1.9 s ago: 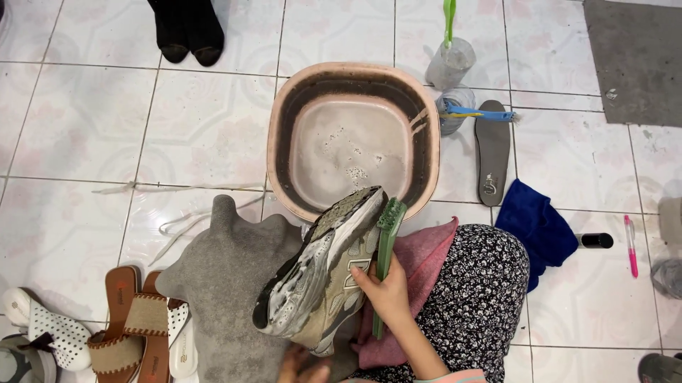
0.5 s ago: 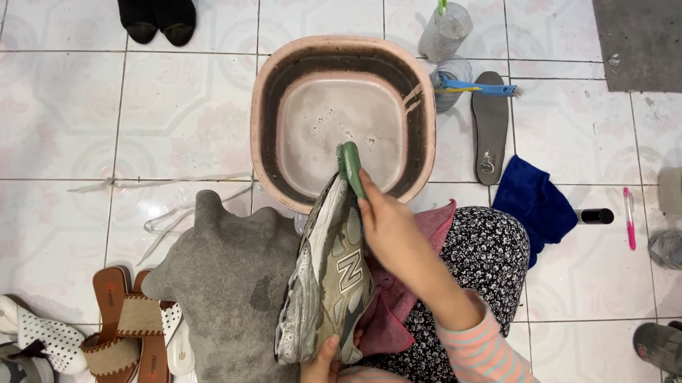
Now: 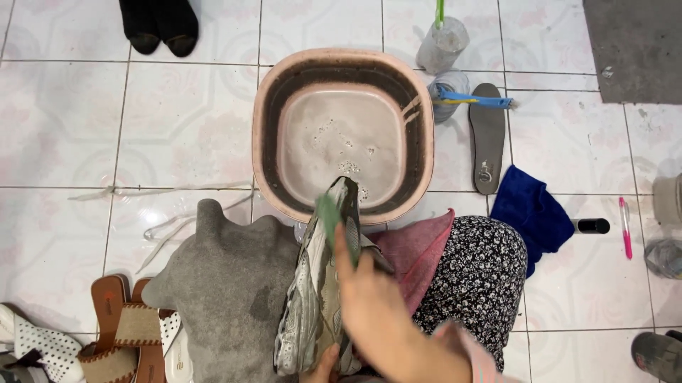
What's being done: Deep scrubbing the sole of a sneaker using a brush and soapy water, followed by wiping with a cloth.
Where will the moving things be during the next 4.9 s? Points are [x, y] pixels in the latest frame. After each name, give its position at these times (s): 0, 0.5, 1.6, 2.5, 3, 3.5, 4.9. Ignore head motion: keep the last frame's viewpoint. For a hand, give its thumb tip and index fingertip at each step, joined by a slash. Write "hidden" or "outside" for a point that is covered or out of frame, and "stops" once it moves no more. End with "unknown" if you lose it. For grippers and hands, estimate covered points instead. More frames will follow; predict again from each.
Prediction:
green scrub brush: [339, 243] [335, 272] [346, 208] [347, 206] [347, 220] [348, 215] [339, 268]
right hand: [354, 276]/[347, 219] [354, 297]/[343, 242] [347, 228]/[349, 186] [351, 219]/[347, 193] [357, 232]/[352, 181] [355, 231]/[351, 191] [354, 312]/[344, 254]

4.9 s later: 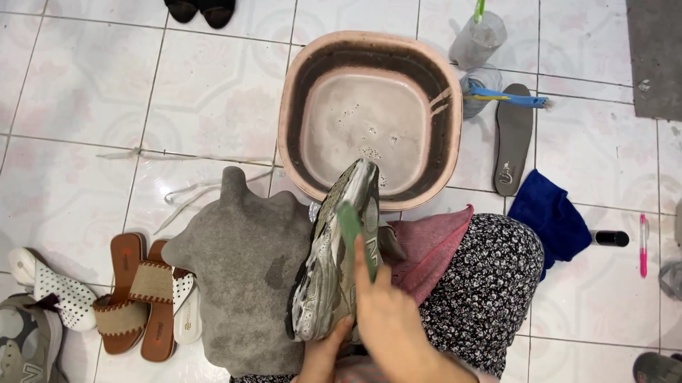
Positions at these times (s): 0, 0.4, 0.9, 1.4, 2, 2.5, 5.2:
green scrub brush: [360, 247] [369, 206] [382, 182] [376, 187] [382, 189] [376, 189] [370, 219]
right hand: [370, 291]/[367, 233] [378, 241]/[380, 190] [375, 204]/[388, 171] [372, 209]/[382, 174] [379, 210]/[389, 170] [375, 204]/[382, 169] [374, 248]/[380, 198]

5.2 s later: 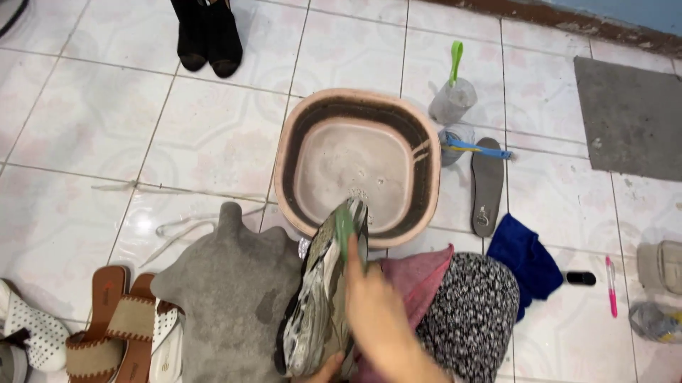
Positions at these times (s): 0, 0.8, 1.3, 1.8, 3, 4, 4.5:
grey New Balance sneaker: [322, 293] [329, 289] [325, 298] [339, 300] [346, 285] [347, 291] [339, 287]
green scrub brush: [352, 250] [367, 236] [349, 272] [447, 275] [407, 244] [401, 238] [357, 279]
left hand: [339, 359]/[314, 331] [341, 354]/[330, 331] [341, 355]/[331, 331] [331, 358]/[339, 333] [334, 345]/[323, 313] [343, 341]/[335, 311] [344, 339]/[341, 317]
right hand: [355, 278]/[361, 230] [364, 252]/[375, 223] [354, 295]/[355, 256] [447, 277]/[433, 250] [391, 246]/[405, 242] [354, 258]/[382, 238] [319, 311]/[345, 273]

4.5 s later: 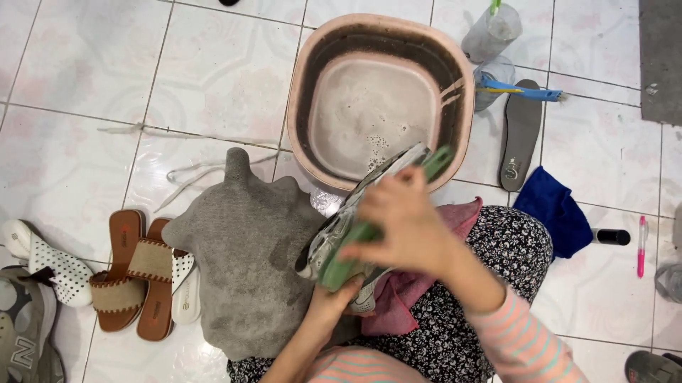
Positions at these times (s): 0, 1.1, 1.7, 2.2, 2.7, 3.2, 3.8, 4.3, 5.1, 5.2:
green scrub brush: [382, 221] [398, 213] [391, 215] [401, 200] [423, 196] [411, 209] [422, 200] [427, 211] [460, 181] [430, 200]
left hand: [361, 281]/[357, 262] [355, 272]/[354, 254] [355, 279]/[351, 257] [354, 285]/[352, 266] [354, 284]/[350, 260] [338, 273]/[343, 259] [350, 280]/[354, 268] [346, 282]/[348, 269] [342, 277]/[342, 266] [340, 278]/[341, 266]
right hand: [343, 250]/[369, 215] [344, 237]/[380, 203] [339, 242]/[374, 214] [351, 220]/[385, 204] [364, 212]/[399, 199] [358, 223]/[393, 211] [360, 216]/[395, 203] [363, 227]/[397, 216] [386, 193]/[425, 180] [375, 205]/[409, 191]

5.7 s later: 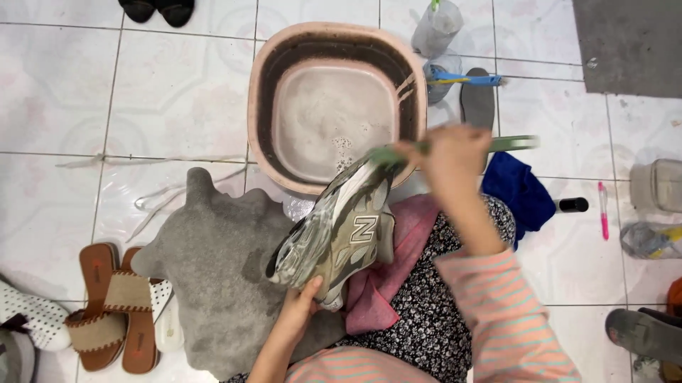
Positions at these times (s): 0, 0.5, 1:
left hand: [317, 281]/[319, 265] [303, 293]/[315, 273] [284, 286]/[300, 271]
right hand: [396, 150]/[430, 151] [500, 254]/[495, 261] [501, 220]/[508, 210]

